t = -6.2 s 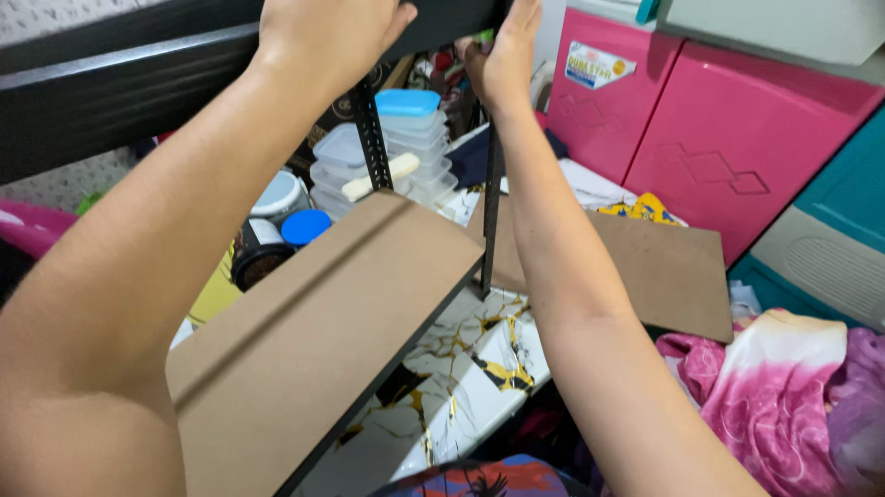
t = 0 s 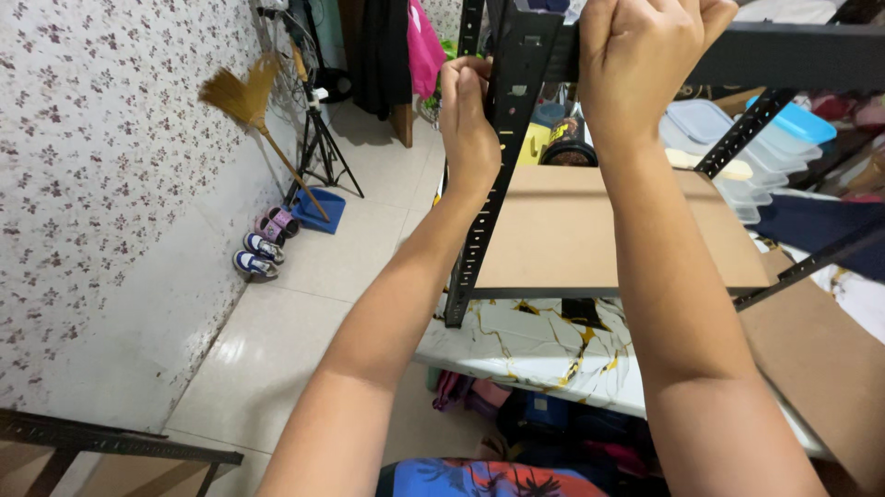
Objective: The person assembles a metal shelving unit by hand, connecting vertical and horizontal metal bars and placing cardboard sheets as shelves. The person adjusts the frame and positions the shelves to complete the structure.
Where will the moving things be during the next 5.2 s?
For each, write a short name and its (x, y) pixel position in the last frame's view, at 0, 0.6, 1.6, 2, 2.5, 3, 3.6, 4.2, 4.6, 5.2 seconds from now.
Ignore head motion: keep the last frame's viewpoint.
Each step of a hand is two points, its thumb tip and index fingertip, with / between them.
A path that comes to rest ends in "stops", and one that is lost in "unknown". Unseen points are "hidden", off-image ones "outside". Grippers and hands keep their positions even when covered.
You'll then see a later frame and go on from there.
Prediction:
small black metal shelving unit with brown shelf board: (608, 193) (591, 195) (591, 195) (591, 195) (591, 195) (517, 197) (446, 226) (288, 285) (125, 328) outside
left hand: (465, 71)/(487, 71) (602, 100)/(608, 43) (671, 173)/(676, 131) (421, 165)/(413, 150) (454, 247)/(450, 245) (472, 257)/(478, 265) (423, 298)/(431, 302) (308, 358)/(325, 351) (208, 388)/(232, 378) (103, 429)/(128, 414)
right hand: outside/(611, 33) (601, 40)/(616, 24) (716, 70)/(813, 49) (535, 161)/(534, 156) (502, 220)/(492, 213) (514, 218)/(484, 207) (453, 282)/(425, 272) (295, 364)/(269, 357) (123, 422)/(103, 413) outside

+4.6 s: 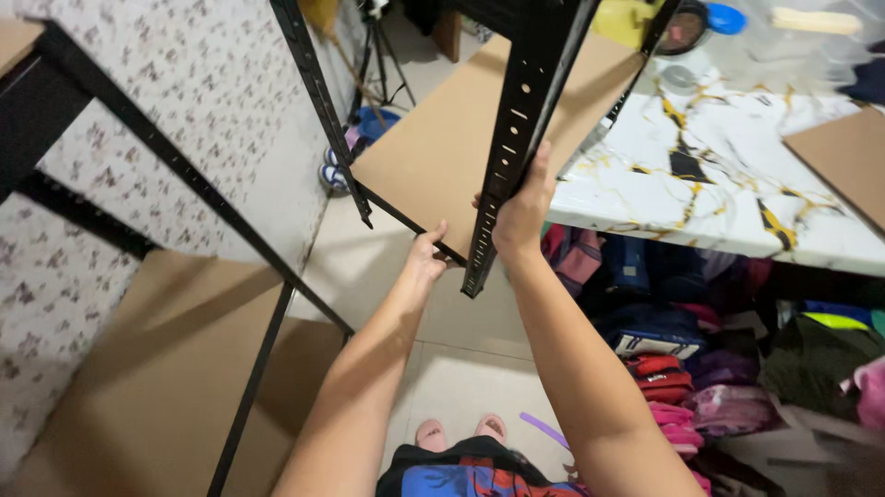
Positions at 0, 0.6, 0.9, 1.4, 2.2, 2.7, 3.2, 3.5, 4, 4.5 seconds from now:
small black metal shelving unit with brown shelf board: (470, 117) (337, 131) (332, 145) (367, 200) (368, 218) (361, 210) (356, 185) (343, 202) (349, 195) (347, 185)
left hand: (443, 219)/(448, 219) (354, 254)/(359, 251) (356, 263)/(363, 262) (382, 284)/(389, 283) (363, 289)/(369, 291) (344, 288)/(353, 288) (364, 249)/(380, 268) (387, 199)/(377, 197) (379, 201)/(378, 195) (374, 201)/(366, 202)
right hand: (549, 149)/(506, 158) (395, 169)/(365, 201) (381, 187)/(362, 214) (405, 228)/(391, 241) (401, 256)/(394, 268) (402, 237)/(392, 244) (388, 210)/(402, 210) (390, 192)/(404, 176) (386, 189)/(384, 196) (384, 186)/(391, 189)

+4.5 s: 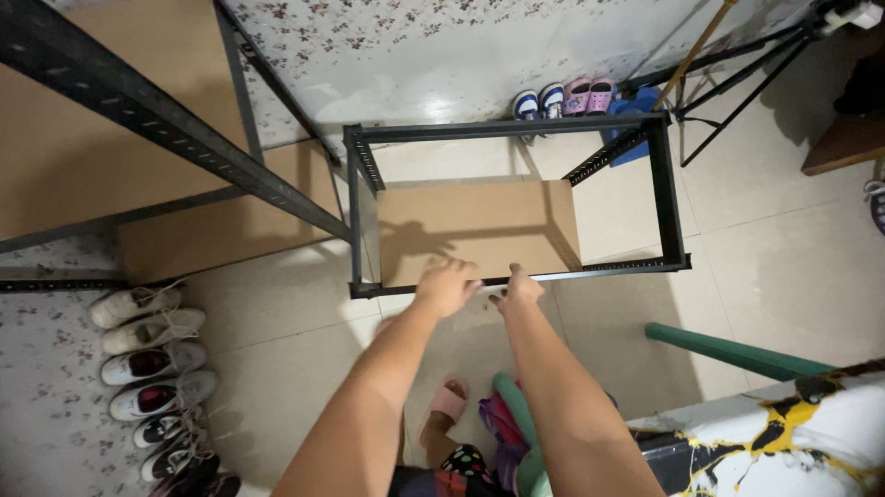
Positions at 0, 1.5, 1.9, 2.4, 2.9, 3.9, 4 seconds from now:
small black metal shelving unit with brown shelf board: (491, 218) (467, 234) (458, 224) (444, 203) (428, 190) (427, 173) (430, 175)
left hand: (471, 282)/(469, 266) (551, 306)/(571, 292) (535, 286)/(544, 282) (536, 246)/(541, 238) (448, 259)/(454, 239) (342, 246)/(348, 240) (347, 247)/(350, 241)
right hand: (511, 268)/(515, 274) (605, 293)/(644, 316) (601, 276)/(621, 274) (599, 218)/(620, 210) (480, 224)/(481, 228) (410, 219)/(405, 220) (412, 222)/(408, 223)

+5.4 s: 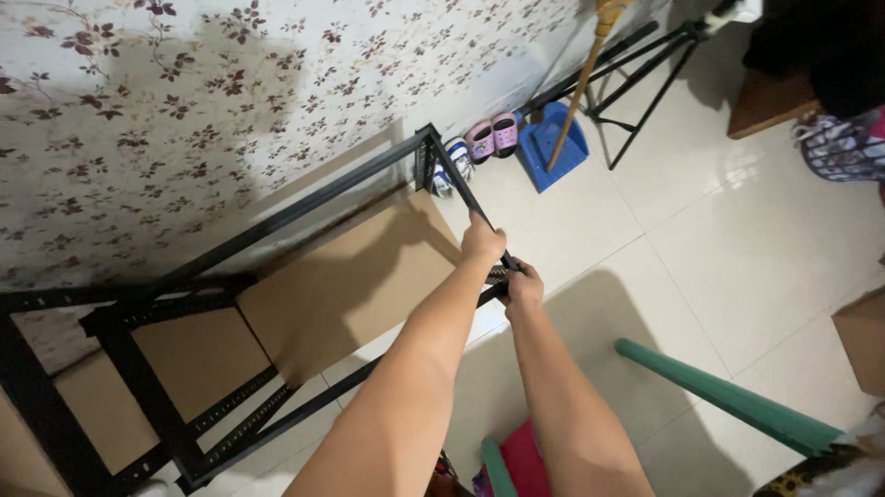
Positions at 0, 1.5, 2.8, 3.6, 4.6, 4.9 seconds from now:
small black metal shelving unit with brown shelf board: (339, 290) (347, 279) (330, 260) (313, 262) (318, 263) (326, 248)
left hand: (501, 225)/(463, 202) (508, 223)/(496, 224) (265, 363)/(252, 373) (264, 343)/(263, 344) (263, 335)/(266, 331) (266, 333)/(252, 329)
right hand: (505, 271)/(510, 255) (491, 266)/(517, 238) (238, 354)/(246, 322) (239, 339)/(229, 325) (224, 324)/(225, 309) (224, 319)/(225, 308)

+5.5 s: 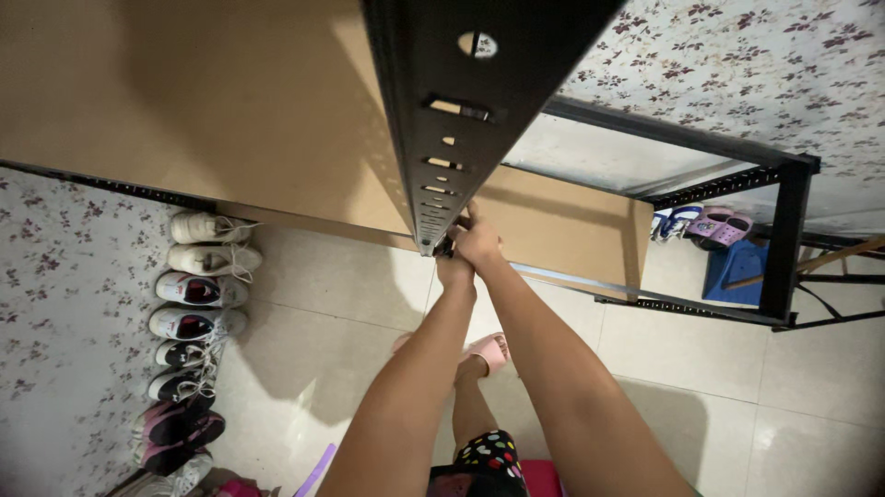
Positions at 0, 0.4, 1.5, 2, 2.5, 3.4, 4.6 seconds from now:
small black metal shelving unit with brown shelf board: (595, 221) (577, 215) (609, 236) (615, 231) (623, 230) (636, 236) (636, 236)
left hand: (464, 237)/(454, 235) (462, 241)/(450, 239) (673, 316)/(680, 309) (671, 309)/(678, 305) (673, 312)/(683, 306) (666, 344)/(714, 308) outside
right hand: (451, 230)/(466, 197) (449, 230)/(461, 198) (722, 313)/(736, 319) (725, 307)/(738, 317) (729, 311)/(731, 313) (725, 323)/(718, 344) outside

